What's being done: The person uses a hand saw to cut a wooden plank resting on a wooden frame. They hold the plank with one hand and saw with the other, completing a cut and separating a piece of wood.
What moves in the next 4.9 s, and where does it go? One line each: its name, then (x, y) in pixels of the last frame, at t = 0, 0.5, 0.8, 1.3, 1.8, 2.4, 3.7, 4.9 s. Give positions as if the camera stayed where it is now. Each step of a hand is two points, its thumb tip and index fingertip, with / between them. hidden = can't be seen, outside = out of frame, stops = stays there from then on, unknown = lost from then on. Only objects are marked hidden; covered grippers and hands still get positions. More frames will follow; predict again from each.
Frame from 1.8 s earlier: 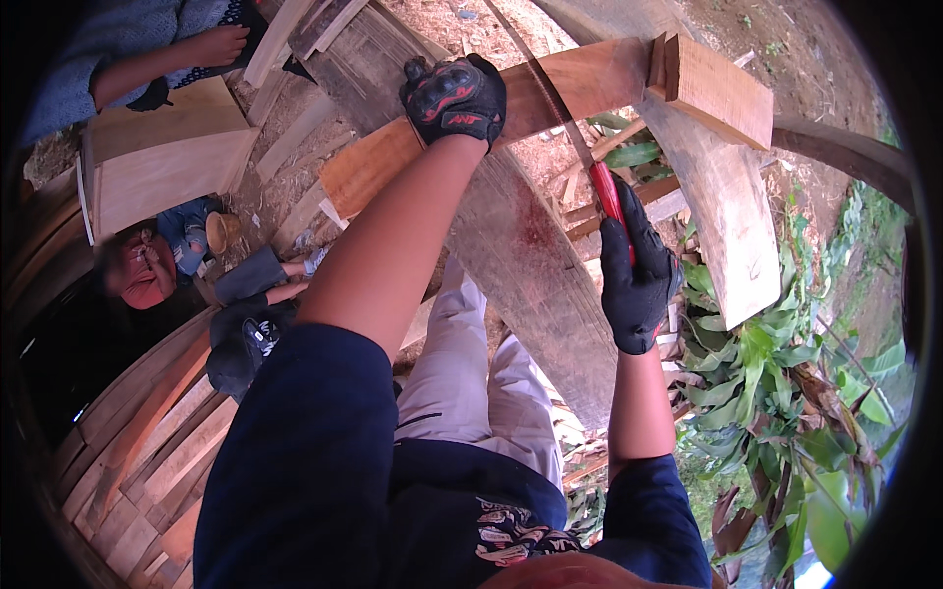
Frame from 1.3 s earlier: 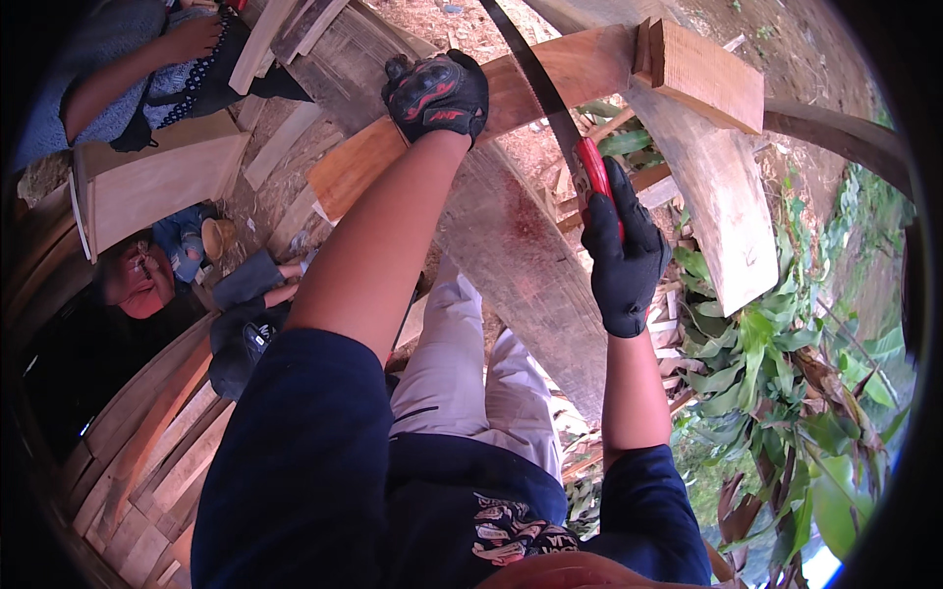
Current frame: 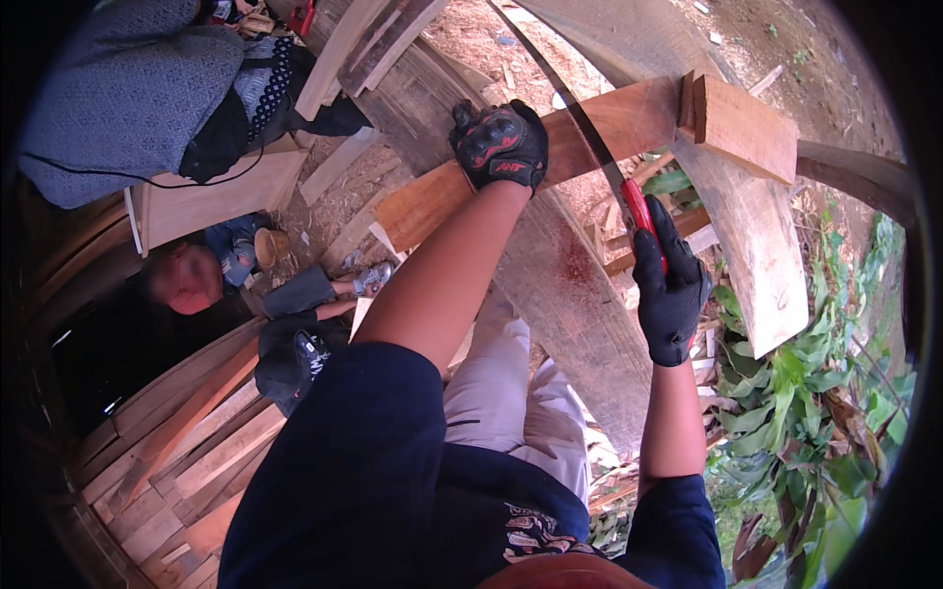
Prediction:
hand saw with red handle: (609, 162) (613, 174) (625, 208) (614, 191) (614, 177) (595, 136) (605, 154) (646, 211)
right hand: (643, 238)/(650, 205) (647, 247)/(652, 216) (656, 299)/(664, 269) (645, 276)/(654, 244) (643, 257)/(652, 226) (625, 205)/(634, 175) (627, 241)/(640, 210) (696, 300)/(697, 271)

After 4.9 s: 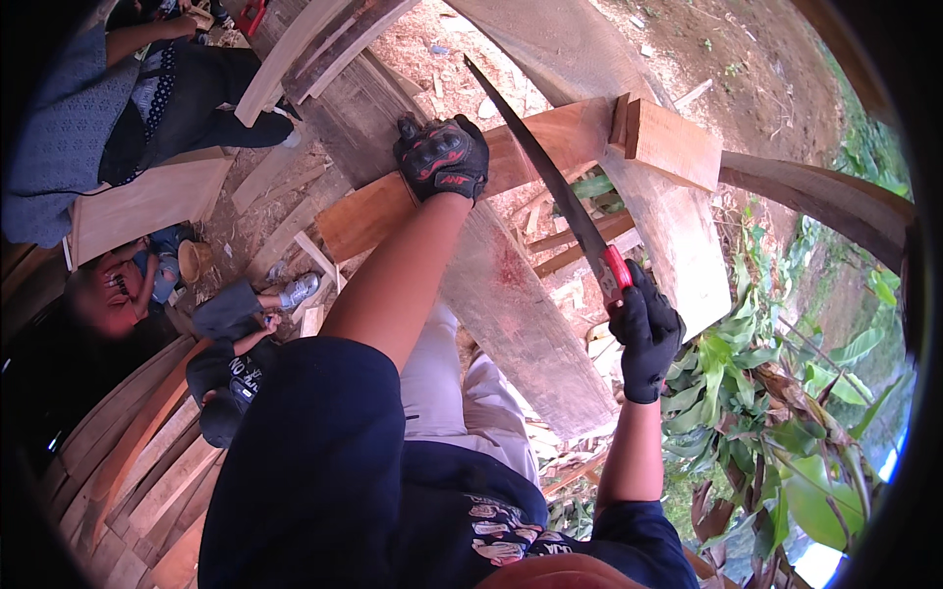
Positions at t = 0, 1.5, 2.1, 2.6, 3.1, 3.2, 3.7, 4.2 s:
hand saw with red handle: (578, 218) (538, 155) (588, 263) (566, 188) (520, 147) (539, 187) (499, 84) (500, 80)
reddish-brown wooden plank: (495, 159) (494, 160) (507, 168) (513, 175) (509, 178) (511, 178) (511, 178) (515, 186)
left hand: (460, 118)/(444, 135) (462, 119)/(447, 136) (474, 120)/(456, 141) (483, 137)/(473, 166) (481, 140)/(471, 167) stops
right hand: (626, 295)/(626, 270) (565, 215)/(570, 188) (615, 393)/(660, 335) (617, 283)/(630, 229) (541, 240)/(555, 175) (566, 317)/(586, 219) (525, 145)/(532, 105) (524, 126)/(531, 91)

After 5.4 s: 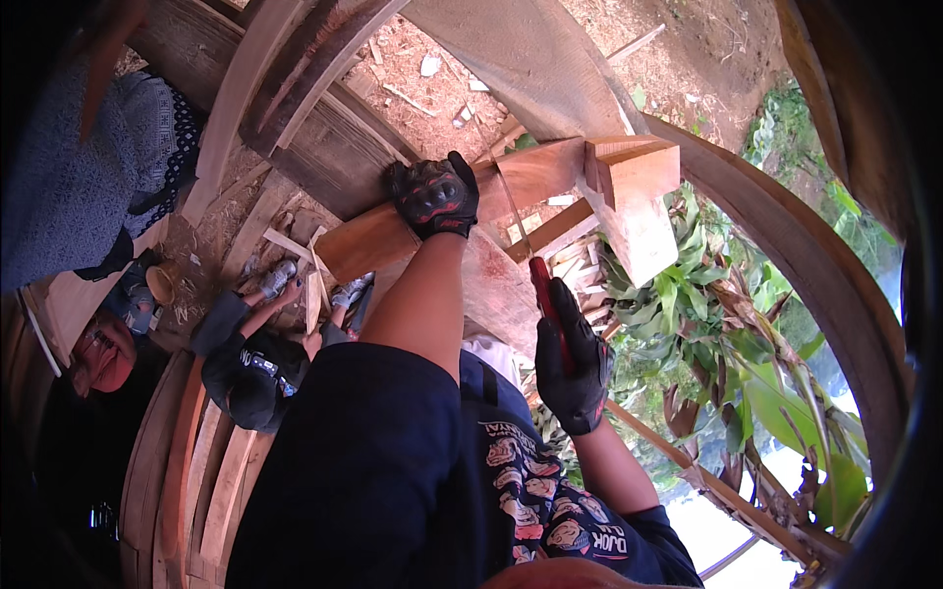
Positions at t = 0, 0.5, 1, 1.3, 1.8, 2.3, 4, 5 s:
hand saw with red handle: (528, 243) (546, 271) (487, 143) (551, 303) (512, 190) (497, 161) (583, 419) (550, 414)
reddish-brown wooden plank: (486, 188) (486, 190) (490, 189) (489, 191) (489, 191) (485, 194) (479, 169) (459, 155)
left hand: (454, 154)/(440, 176) (455, 155)/(445, 175) (460, 155)/(451, 176) (457, 153)/(445, 174) (459, 158)/(448, 178) (457, 157)/(444, 176) (470, 139)/(434, 134) (459, 179)/(437, 136)
right hand: (542, 317)/(554, 271) (572, 337)/(581, 296) (512, 191)/(513, 161) (579, 382)/(586, 335) (534, 264)/(543, 227) (508, 232)/(518, 195) (572, 468)/(588, 448) (537, 464)/(558, 443)

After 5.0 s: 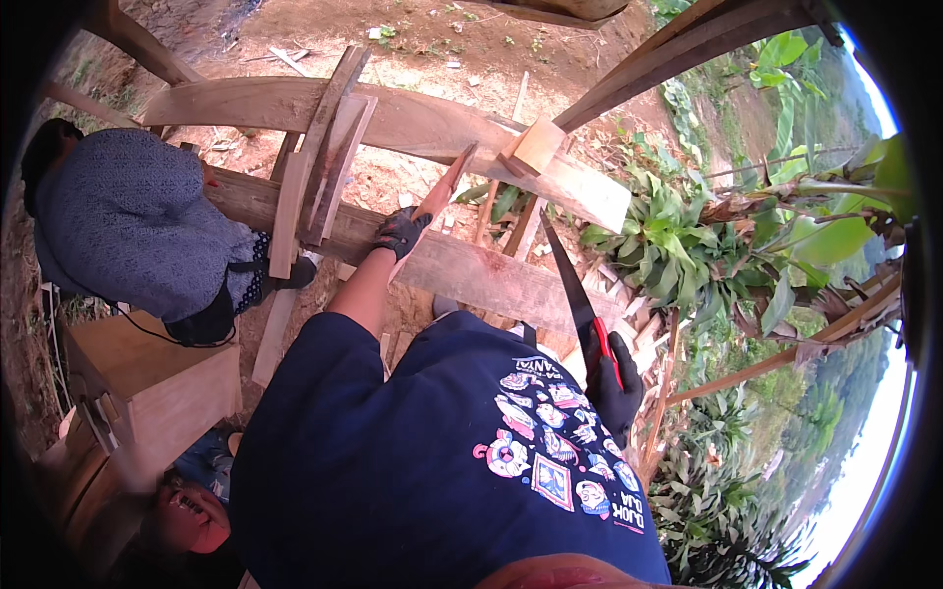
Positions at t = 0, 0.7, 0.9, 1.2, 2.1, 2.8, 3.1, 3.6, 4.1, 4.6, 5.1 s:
hand saw with red handle: (582, 309) (553, 250) (512, 206) (481, 188) (436, 181) (484, 183) (412, 173) (497, 202) (451, 182) (481, 192) (437, 181)
reddish-brown wooden plank: (429, 208) (434, 205) (439, 203) (438, 208) (447, 220) (448, 220) (452, 219) (447, 216) (445, 219) (439, 217) (444, 210)
left hand: (434, 216)/(413, 208) (443, 212)/(422, 207) (448, 209)/(426, 205) (447, 214)/(428, 213) (456, 222)/(436, 222) (454, 224)/(439, 223) (457, 225)/(443, 224) (456, 225)/(438, 223) (453, 226)/(436, 223) (450, 220)/(430, 220) (447, 234)/(427, 230)
right hand: (606, 360)/(615, 338) (591, 311)/(597, 269) (551, 249)/(551, 217) (522, 220)/(518, 193) (467, 202)/(449, 177) (533, 199)/(516, 177) (438, 186)/(427, 171) (544, 226)/(536, 203) (486, 194)/(478, 178) (522, 217)/(511, 195) (454, 207)/(443, 183)

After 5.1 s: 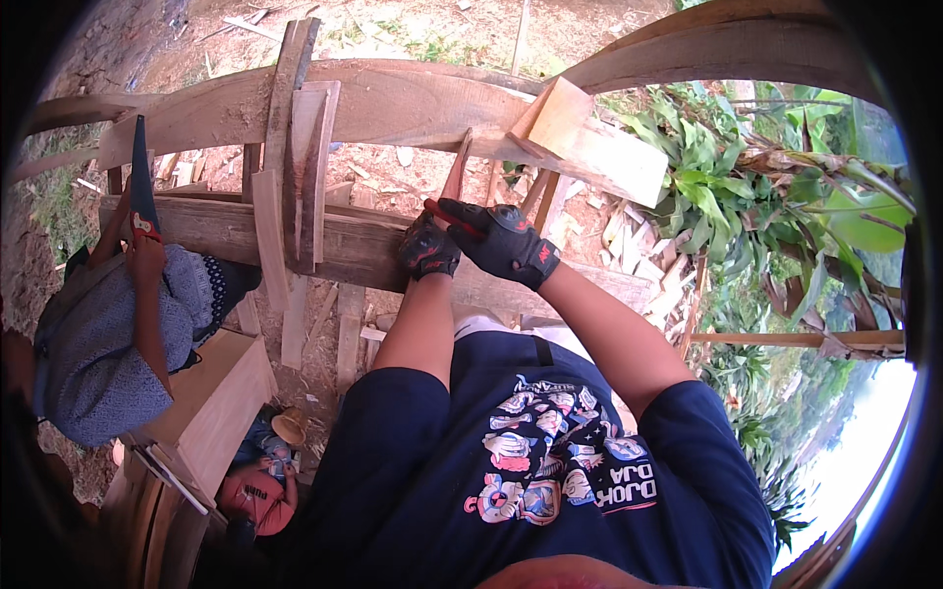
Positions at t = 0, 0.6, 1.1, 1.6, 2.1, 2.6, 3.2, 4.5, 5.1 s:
hand saw with red handle: (432, 206) (445, 219) (604, 333) (650, 361) (658, 346) (657, 317) (538, 272) (549, 298) (549, 298)
reddish-brown wooden plank: (448, 196) (449, 201) (441, 205) (434, 192) (427, 207) (417, 224) (410, 249) (452, 207) (494, 283)
left hand: (455, 227)/(432, 220) (456, 220)/(438, 215) (456, 213)/(429, 211) (451, 210)/(420, 204) (434, 244)/(392, 232) (420, 277)/(377, 276) (405, 338)/(358, 348) (462, 243)/(439, 220) (492, 287)/(469, 249)
right hand: (459, 238)/(440, 206) (470, 258)/(454, 222) (650, 395)/(646, 364) (663, 411)/(672, 392) (671, 388)/(679, 367) (679, 370)/(681, 345) (607, 267)/(601, 258) (599, 311)/(598, 284) (512, 324)/(568, 238)

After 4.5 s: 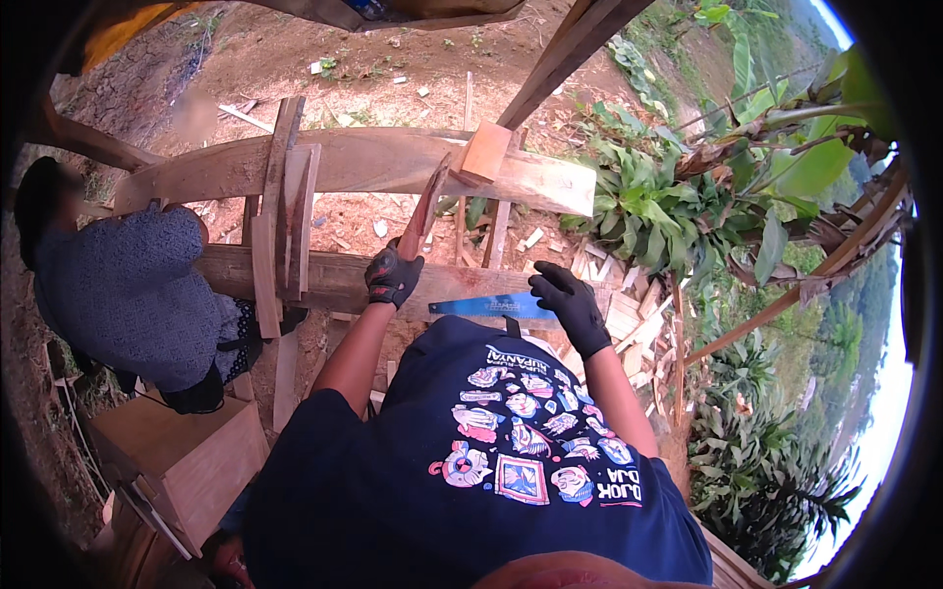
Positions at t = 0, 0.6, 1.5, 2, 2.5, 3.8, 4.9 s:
reddish-brown wooden plank: (414, 233) (439, 261) (376, 249) (360, 254) (393, 249) (399, 232) (360, 213)
small thin wood offcut: hidden hidden (484, 277) (523, 270) hidden hidden hidden
left hand: (424, 261)/(405, 246) (447, 283)/(423, 251) (401, 288)/(383, 262) (395, 283)/(379, 258) (412, 289)/(387, 258) (412, 272)/(387, 249) (351, 197)/(344, 184)
right hand: (538, 283)/(539, 271) (440, 253)/(485, 206) (526, 279)/(515, 262) (550, 264)/(550, 256) (433, 253)/(448, 195) (593, 254)/(581, 252) (575, 313)/(590, 299)

